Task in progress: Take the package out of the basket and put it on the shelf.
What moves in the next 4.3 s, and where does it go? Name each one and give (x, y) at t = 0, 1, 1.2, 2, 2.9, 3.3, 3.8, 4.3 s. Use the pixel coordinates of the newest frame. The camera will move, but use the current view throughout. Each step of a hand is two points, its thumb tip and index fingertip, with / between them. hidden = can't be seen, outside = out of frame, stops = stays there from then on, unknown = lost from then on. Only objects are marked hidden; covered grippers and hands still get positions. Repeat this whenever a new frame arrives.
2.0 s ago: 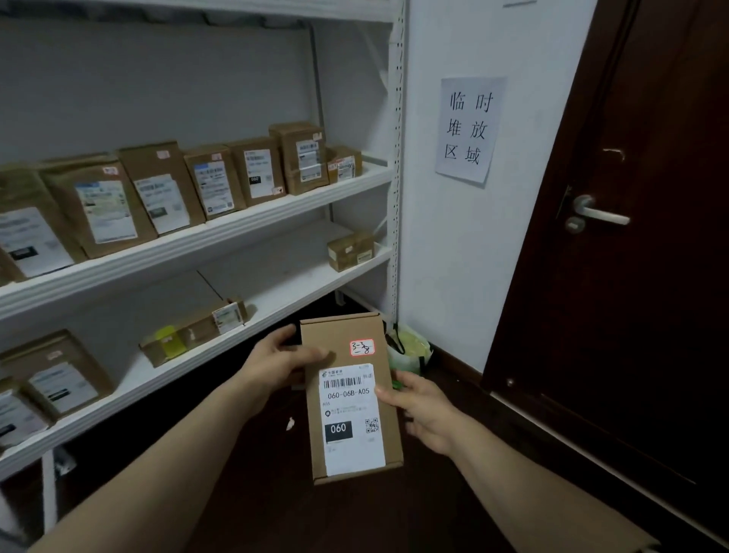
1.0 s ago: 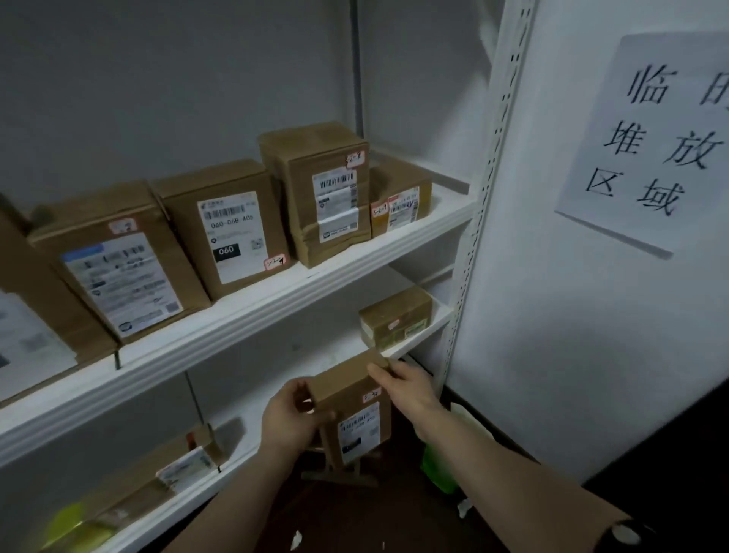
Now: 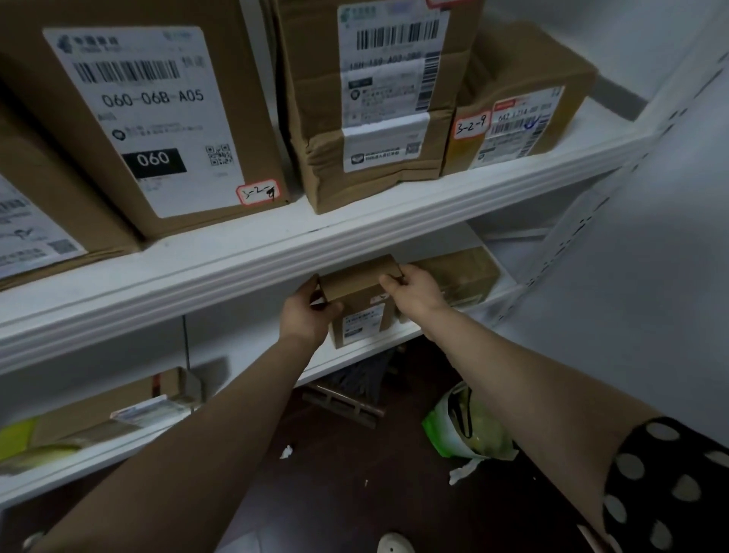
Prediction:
left hand: (340, 305)/(315, 277) (386, 405)/(363, 368) outside/(409, 473) unknown
right hand: (378, 275)/(387, 272) (434, 378)/(449, 366) outside/(508, 530) unknown

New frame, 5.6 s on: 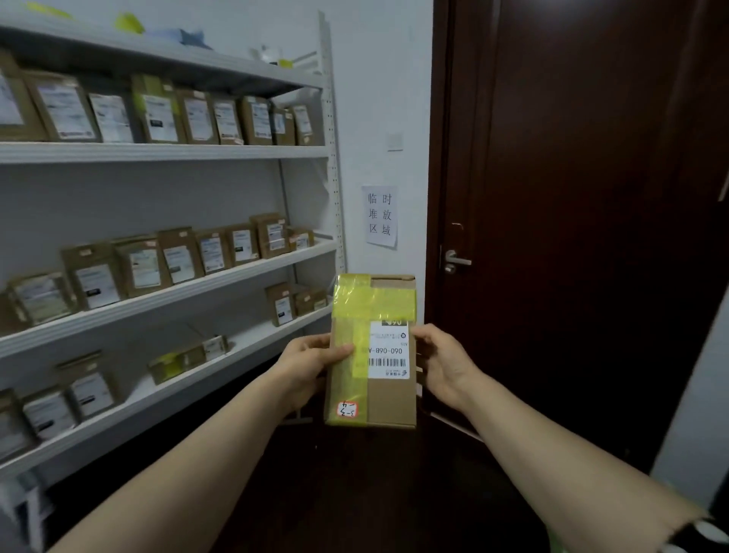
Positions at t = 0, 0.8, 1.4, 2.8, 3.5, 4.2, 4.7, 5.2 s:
brown box wrapped in yellow tape: (372, 351) (344, 395) (347, 321) (335, 342) (326, 400) (296, 398) (266, 378) (269, 366)
left hand: (355, 354)/(348, 346) (335, 378)/(361, 356) (330, 361)/(316, 343) (323, 380)/(312, 365) (314, 381)/(305, 370) (279, 369)/(274, 372) (246, 348)/(246, 360) (249, 339)/(250, 351)
right hand: (404, 331)/(395, 337) (358, 397)/(346, 355) (369, 363)/(366, 338) (350, 366)/(356, 341) (352, 372)/(350, 358) (313, 365)/(308, 357) (274, 351)/(280, 341) (276, 341)/(281, 331)

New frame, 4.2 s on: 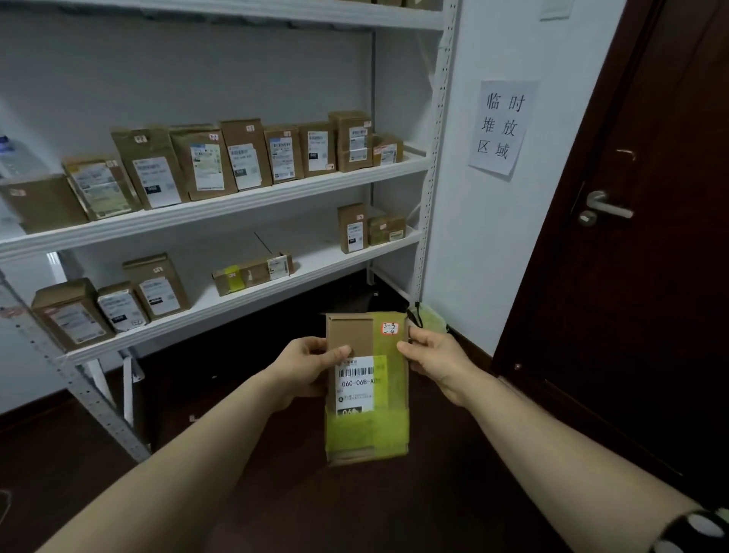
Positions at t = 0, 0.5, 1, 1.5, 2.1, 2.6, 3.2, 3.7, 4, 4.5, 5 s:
brown box wrapped in yellow tape: (367, 387) (330, 335) (335, 319) (359, 305) (355, 303) (330, 317) (272, 315) (216, 298) (213, 297) (217, 296) (218, 274)
long narrow box with a yellow tape stripe: (252, 274) (252, 274) (252, 274) (252, 274) (252, 274) (252, 274) (252, 274) (252, 274) (252, 274) (257, 273) (273, 263)
left hand: (351, 347)/(341, 345) (308, 294)/(307, 309) (313, 281)/(314, 296) (339, 270)/(340, 283) (343, 272)/(335, 279) (320, 289)/(305, 291) (254, 301)/(236, 284) (213, 283)/(210, 274) (209, 283)/(207, 275) (214, 283)/(215, 273) (214, 262)/(215, 251)
right hand: (397, 347)/(391, 330) (343, 303)/(352, 289) (346, 288)/(354, 274) (374, 274)/(378, 259) (367, 274)/(372, 262) (336, 287)/(336, 282) (279, 300)/(276, 278) (223, 289)/(217, 271) (245, 270)/(233, 266) (255, 265)/(244, 257) (256, 266)/(244, 249)

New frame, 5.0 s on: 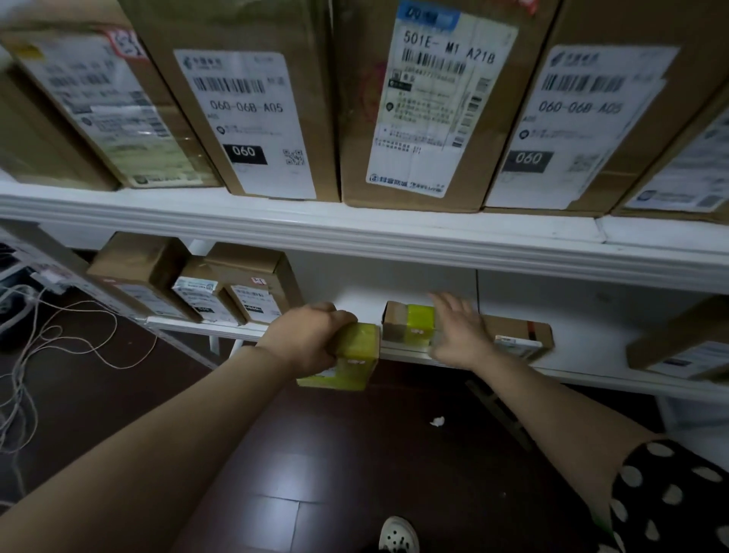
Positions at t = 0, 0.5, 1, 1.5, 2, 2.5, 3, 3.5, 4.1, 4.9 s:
brown box wrapped in yellow tape: (343, 357) (333, 313) (334, 295) (342, 294) (341, 295) (341, 295) (341, 295) (341, 295) hidden hidden
left hand: (339, 352)/(359, 310) (289, 322)/(291, 268) (255, 329)/(269, 303) (261, 332)/(274, 309) (256, 339)/(277, 313) (242, 475)/(276, 430) outside unknown
right hand: (428, 350)/(427, 290) (341, 331)/(354, 283) (336, 298)/(350, 276) (349, 307)/(364, 271) (351, 327)/(382, 259) (350, 496)/(401, 429) outside unknown

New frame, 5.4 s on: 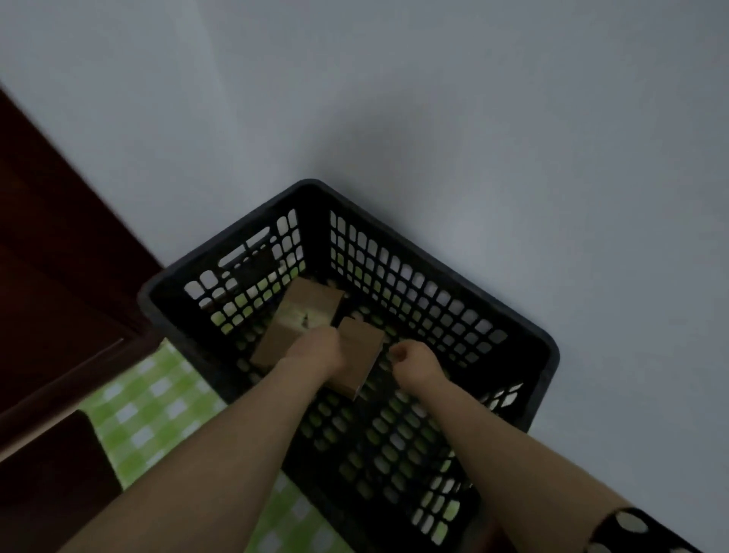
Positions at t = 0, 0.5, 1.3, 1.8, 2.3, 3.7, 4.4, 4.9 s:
small brown box with white label on its end: (355, 356) (357, 352) outside hidden hidden hidden hidden hidden
left hand: (342, 356)/(334, 352) (376, 376)/(338, 353) outside unknown
right hand: (402, 362)/(390, 350) (394, 341)/(392, 336) outside unknown

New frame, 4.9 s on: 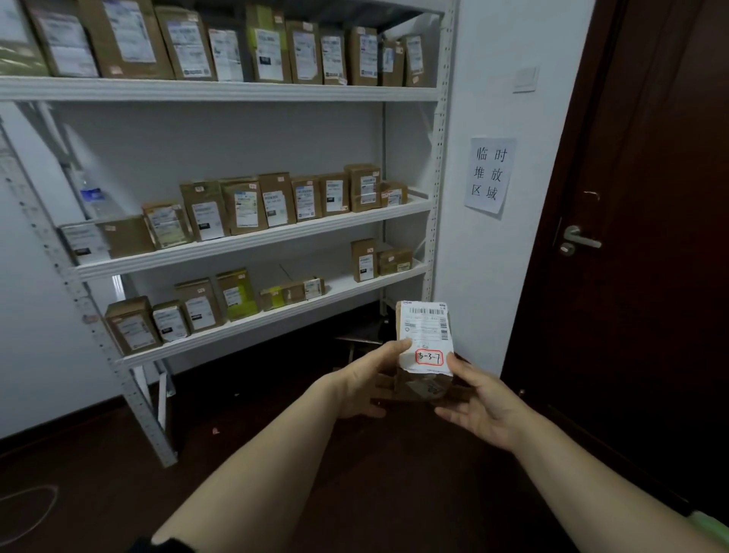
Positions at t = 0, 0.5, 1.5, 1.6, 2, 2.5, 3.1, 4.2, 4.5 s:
small brown box with white label on its end: (424, 348) (402, 354) (408, 363) (409, 366) (411, 387) (395, 396) (374, 312) (347, 270) (346, 270)
left hand: (418, 349)/(413, 369) (401, 373)/(397, 379) (396, 391)/(401, 387) (397, 395)/(401, 390) (410, 402)/(403, 408) (387, 408)/(391, 418) (367, 325)/(373, 317) (345, 275)/(343, 276) (343, 275)/(342, 278)
right hand: (442, 360)/(431, 359) (422, 365)/(411, 369) (424, 358)/(412, 368) (426, 362)/(412, 371) (429, 380)/(411, 393) (407, 406)/(399, 409) (381, 328)/(378, 312) (354, 276)/(351, 275) (351, 278)/(350, 275)

